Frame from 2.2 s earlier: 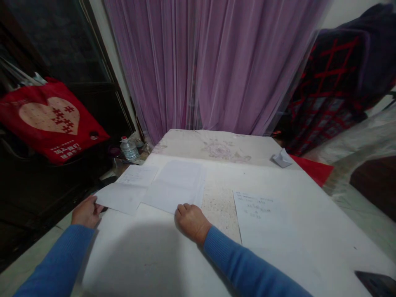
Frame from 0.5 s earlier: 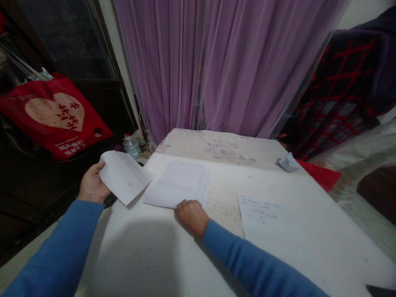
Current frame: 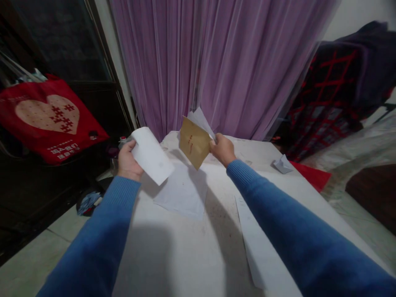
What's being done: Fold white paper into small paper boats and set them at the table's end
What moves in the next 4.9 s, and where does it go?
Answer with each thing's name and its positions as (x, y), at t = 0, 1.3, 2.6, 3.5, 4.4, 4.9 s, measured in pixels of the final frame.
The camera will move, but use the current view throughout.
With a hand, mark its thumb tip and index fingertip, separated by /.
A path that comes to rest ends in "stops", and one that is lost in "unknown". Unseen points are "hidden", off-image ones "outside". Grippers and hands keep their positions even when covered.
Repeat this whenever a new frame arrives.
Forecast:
white paper sheet with handwriting: (260, 247) (260, 247) (261, 233) (246, 226) (258, 190) (251, 219)
white papers with brown backing: (196, 139) (180, 184) stops
left hand: (135, 142)/(140, 138) (196, 214)/(194, 199) (237, 230)/(232, 238) (227, 219)/(221, 200) (237, 194)/(227, 172) (232, 216)/(224, 194)
right hand: (213, 142)/(212, 143) (267, 250)/(259, 235) (296, 257)/(288, 256) (279, 236)/(275, 241) (293, 200)/(288, 201) (284, 226)/(282, 234)

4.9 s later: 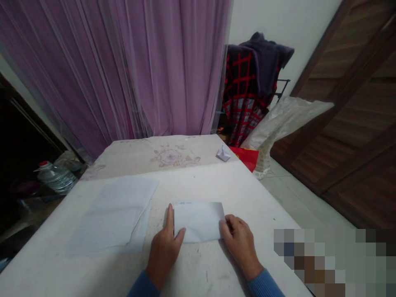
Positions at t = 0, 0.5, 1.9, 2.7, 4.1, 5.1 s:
left hand: (179, 228)/(169, 205) (182, 225)/(174, 203) (180, 229)/(173, 208) (180, 230)/(176, 210) (180, 228)/(180, 219) (181, 228)/(180, 219)
right hand: (223, 219)/(224, 227) (225, 222)/(225, 214) (224, 220)/(226, 211) stops

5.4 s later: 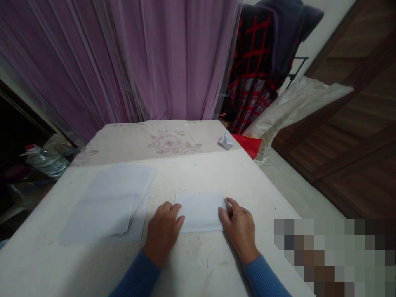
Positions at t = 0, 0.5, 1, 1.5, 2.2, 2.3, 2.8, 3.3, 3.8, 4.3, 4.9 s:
white paper sheet with handwriting: (199, 213) (202, 212) (206, 212) (200, 212) (203, 213) (203, 214) (202, 213) (205, 214) (208, 212) (202, 212) (202, 210)
left hand: (179, 216)/(180, 208) (184, 214)/(194, 208) (203, 221)/(202, 198) (202, 221)/(202, 198) (201, 222)/(202, 199) (201, 223)/(201, 200) (199, 227)/(200, 203) (198, 229)/(200, 204) (197, 228)/(199, 202) (198, 228)/(200, 204) (207, 225)/(197, 204)
right hand: (222, 208)/(226, 199) (224, 208)/(225, 198) (225, 212)/(224, 203) (207, 208)/(203, 210) (211, 224)/(208, 226) (210, 226)/(209, 226) (208, 227)/(208, 226) (215, 228)/(214, 229) (232, 226)/(231, 228) (207, 216)/(205, 218) (211, 222)/(210, 223)

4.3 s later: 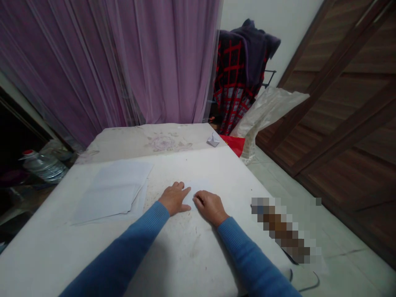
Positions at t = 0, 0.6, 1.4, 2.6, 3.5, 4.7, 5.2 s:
white paper sheet with handwriting: (192, 196) (192, 194) (192, 196) (191, 196) (189, 197) (198, 191) (187, 188)
left hand: (189, 208)/(190, 190) (196, 205)/(188, 190) (188, 210)/(187, 193) (176, 212)/(183, 195) (173, 208)/(180, 195) (194, 201)/(195, 203) (166, 193)/(170, 185)
right hand: (196, 198)/(195, 200) (200, 202)/(199, 204) (201, 202)/(199, 204) (201, 202)/(199, 204) (201, 202)/(199, 204) (220, 189)/(219, 191) (213, 192)/(211, 188)

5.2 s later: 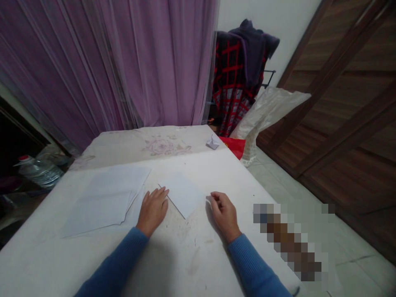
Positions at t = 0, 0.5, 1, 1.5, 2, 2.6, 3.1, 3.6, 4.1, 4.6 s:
white paper sheet with handwriting: (185, 195) (185, 197) (196, 195) (196, 201) (195, 202) (195, 200) (194, 199) (196, 199) (196, 204) (196, 205)
left hand: (164, 200)/(168, 191) (170, 196)/(168, 184) (188, 206)/(186, 193) (186, 208)/(187, 195) (186, 206)/(186, 194) (186, 205)/(187, 194) (186, 205)/(187, 194) (182, 205)/(184, 192) (190, 208)/(190, 194) (196, 199)/(195, 188)
right hand: (212, 199)/(211, 195) (197, 196)/(200, 195) (198, 209)/(205, 223) (196, 183)/(192, 184) (187, 183)/(192, 181) (193, 174)/(196, 175) (195, 170)/(197, 172) (200, 177)/(203, 177) (196, 185)/(192, 181) (198, 192)/(193, 182)

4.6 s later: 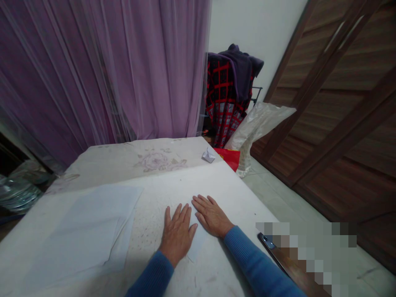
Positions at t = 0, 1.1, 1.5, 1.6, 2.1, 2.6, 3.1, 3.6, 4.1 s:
left hand: (195, 223)/(193, 209) (173, 247)/(176, 228) (187, 226)/(186, 215) (192, 221)/(191, 209) (183, 233)/(184, 217) (171, 249)/(174, 231) (183, 227)/(184, 216) (191, 222)/(192, 208) (180, 239)/(180, 221)

